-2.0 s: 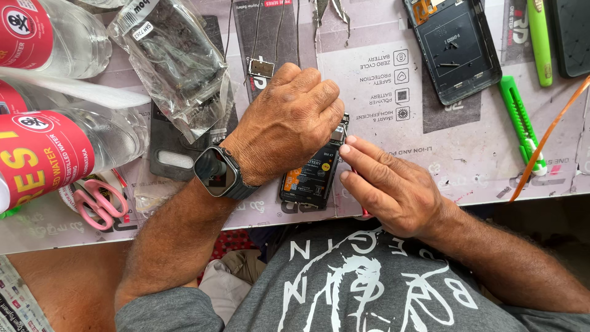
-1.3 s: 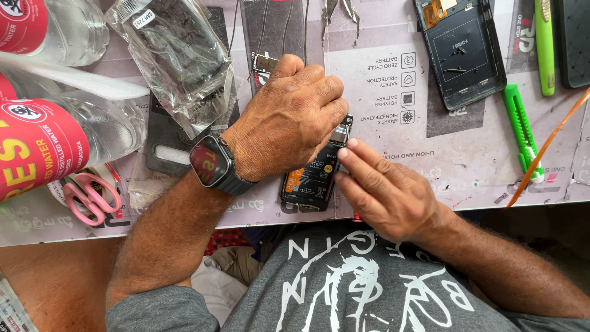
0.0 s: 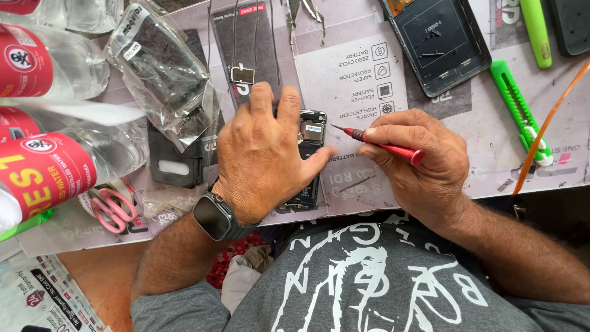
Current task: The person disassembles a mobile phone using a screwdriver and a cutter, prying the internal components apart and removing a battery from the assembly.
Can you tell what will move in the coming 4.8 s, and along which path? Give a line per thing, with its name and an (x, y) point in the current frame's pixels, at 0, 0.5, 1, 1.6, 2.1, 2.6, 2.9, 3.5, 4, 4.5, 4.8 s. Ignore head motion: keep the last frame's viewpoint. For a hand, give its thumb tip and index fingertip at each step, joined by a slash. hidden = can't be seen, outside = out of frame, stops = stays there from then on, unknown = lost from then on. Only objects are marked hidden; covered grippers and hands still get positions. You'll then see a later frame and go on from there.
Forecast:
opened phone with battery: (307, 159) (293, 165) (291, 166) (294, 165) (298, 165) (302, 149) (297, 164) (294, 166) (283, 166) (286, 176) (287, 178)
red screwdriver: (381, 144) (397, 158) (395, 166) (403, 157) (411, 133) (404, 113) (401, 111) (386, 94) (412, 97) stops
green utility cutter: (520, 113) (520, 113) (520, 113) (520, 113) (520, 113) (520, 113) (520, 113) (520, 113) (507, 83) (431, 115) (359, 128)
left hand: (329, 153)/(288, 90) (313, 162)/(304, 112) (311, 169)/(317, 121) (313, 170)/(322, 121) (318, 177)/(329, 129) (328, 149)/(333, 110) (326, 147)/(332, 126) (319, 144)/(328, 125) (316, 133)/(321, 121) (322, 138)/(324, 132) (319, 143)/(321, 133)
right hand: (357, 151)/(373, 135) (385, 167)/(396, 142) (379, 169)/(388, 149) (394, 160)/(397, 138) (411, 136)/(405, 128) (408, 110)/(396, 109) (404, 107)/(395, 109) (372, 113)/(385, 90) (490, 99)/(524, 86) (442, 118)/(428, 113) (361, 151)/(355, 124)

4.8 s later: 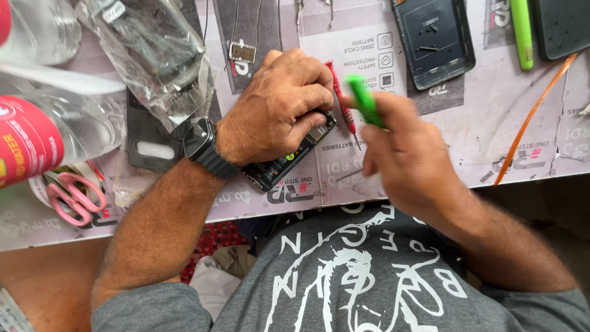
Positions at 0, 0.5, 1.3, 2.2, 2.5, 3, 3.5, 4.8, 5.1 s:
opened phone with battery: (289, 157) (287, 155) (296, 147) stops
green utility cutter: (367, 105) (399, 93) (382, 153) (380, 149) (379, 150) (379, 151) (381, 157) (390, 163) (384, 159)
left hand: (323, 122)/(327, 111) (323, 121)/(324, 112) (322, 121)/(326, 111) (319, 119)/(324, 110) (317, 119)/(324, 110) (320, 119)/(327, 110) (322, 118)/(327, 108) (334, 115)/(335, 101) (330, 114)/(332, 101)
right hand: (369, 127)/(363, 101) (403, 114)/(388, 91) (392, 179)/(377, 138) (390, 167)/(380, 142) (390, 168)/(380, 142) (392, 168)/(379, 146) (397, 161)/(375, 159) (404, 154)/(381, 160) (398, 163)/(376, 162)

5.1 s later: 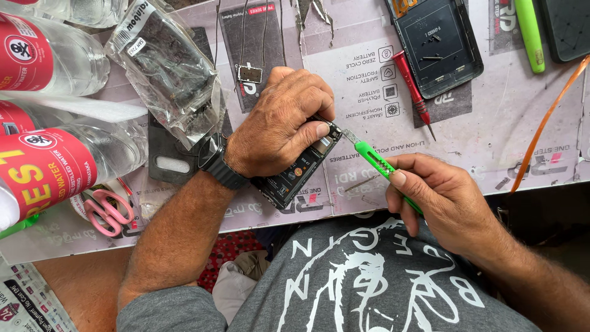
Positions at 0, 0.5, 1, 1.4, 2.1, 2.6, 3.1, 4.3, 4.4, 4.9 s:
green utility cutter: (387, 172) (385, 170) (384, 171) (387, 176) (389, 179) (389, 170) (374, 163) (375, 157) stops
right hand: (402, 176)/(381, 174) (399, 177)/(381, 173) (395, 176)/(376, 170) (399, 173)/(379, 172) (401, 172)/(381, 177) (386, 184)/(387, 160) (382, 183)/(378, 158) (383, 172)/(379, 154) (382, 171)/(377, 154) (385, 167)/(374, 154)

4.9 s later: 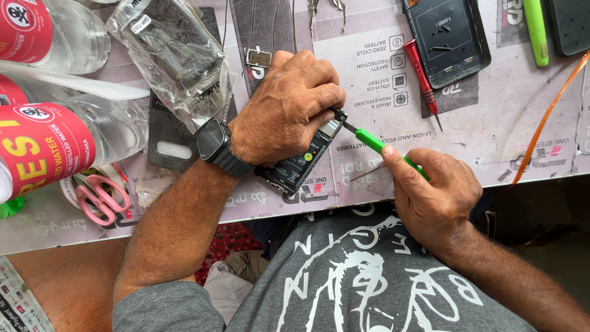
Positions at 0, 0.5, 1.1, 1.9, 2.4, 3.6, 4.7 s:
opened phone with battery: (300, 153) (302, 153) (299, 160) (310, 153) (343, 148) (366, 134) (361, 134)
green utility cutter: (383, 149) (407, 138) (372, 94) (372, 99) (384, 100) (383, 92) (381, 91)
left hand: (335, 117)/(341, 105) (334, 117)/(339, 105) (334, 124)/(344, 92) (336, 108)/(327, 62) (321, 92)/(315, 55) (340, 87)/(326, 65) (324, 93)/(321, 65)
right hand: (394, 161)/(386, 147) (408, 154)/(416, 135) (349, 136)/(359, 89) (345, 154)/(344, 115) (350, 176)/(334, 106) (382, 133)/(338, 109) (380, 130)/(344, 118)

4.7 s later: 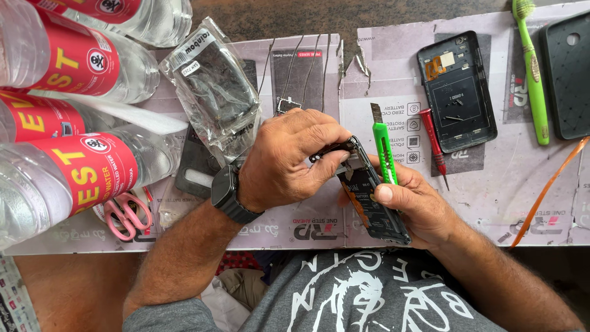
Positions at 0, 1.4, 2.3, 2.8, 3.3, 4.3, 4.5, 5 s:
opened phone with battery: (367, 191) (337, 199) (340, 211) (339, 212) (329, 185) (336, 180) (337, 178) (333, 157)
green utility cutter: (385, 157) (404, 141) (396, 139) (395, 142) (416, 182) (425, 181) stops
left hand: (342, 155)/(344, 136) (341, 165)/(349, 158) (345, 166)/(354, 163) (344, 166)/(353, 162) (342, 152)/(347, 140) (353, 192)/(325, 132) (351, 186)/(328, 130) (335, 171)/(328, 106)
right hand: (382, 190)/(350, 172) (375, 174)/(365, 160) (372, 173)/(363, 172) (372, 173)/(360, 173) (403, 203)/(399, 184) (417, 201)/(410, 179) stops

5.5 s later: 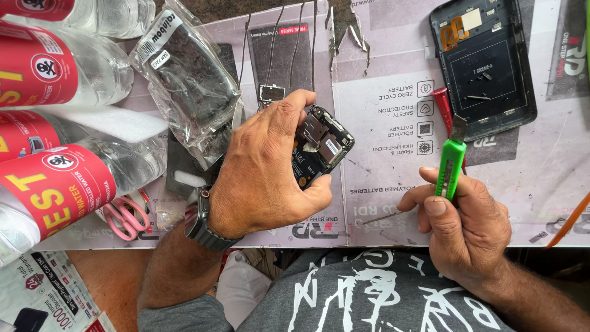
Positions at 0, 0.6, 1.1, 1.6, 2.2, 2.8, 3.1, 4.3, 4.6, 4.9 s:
opened phone with battery: (309, 157) (305, 159) (311, 163) (317, 160) (303, 184) stops
green utility cutter: (449, 173) (449, 176) (444, 168) (406, 232) (389, 253) (392, 241) (391, 236) (397, 237) (399, 236) (402, 238)
left hand: (323, 173)/(311, 91) (319, 176)/(309, 95) (324, 179)/(318, 104) (333, 172)/(323, 116) (329, 157)/(310, 136) stops
right hand: (438, 198)/(429, 172) (438, 202)/(429, 175) (440, 198)/(445, 160) (384, 312)/(405, 201) (369, 242)/(365, 230) (384, 221)/(380, 209) (381, 216)/(375, 202) (384, 215)/(386, 205) stops

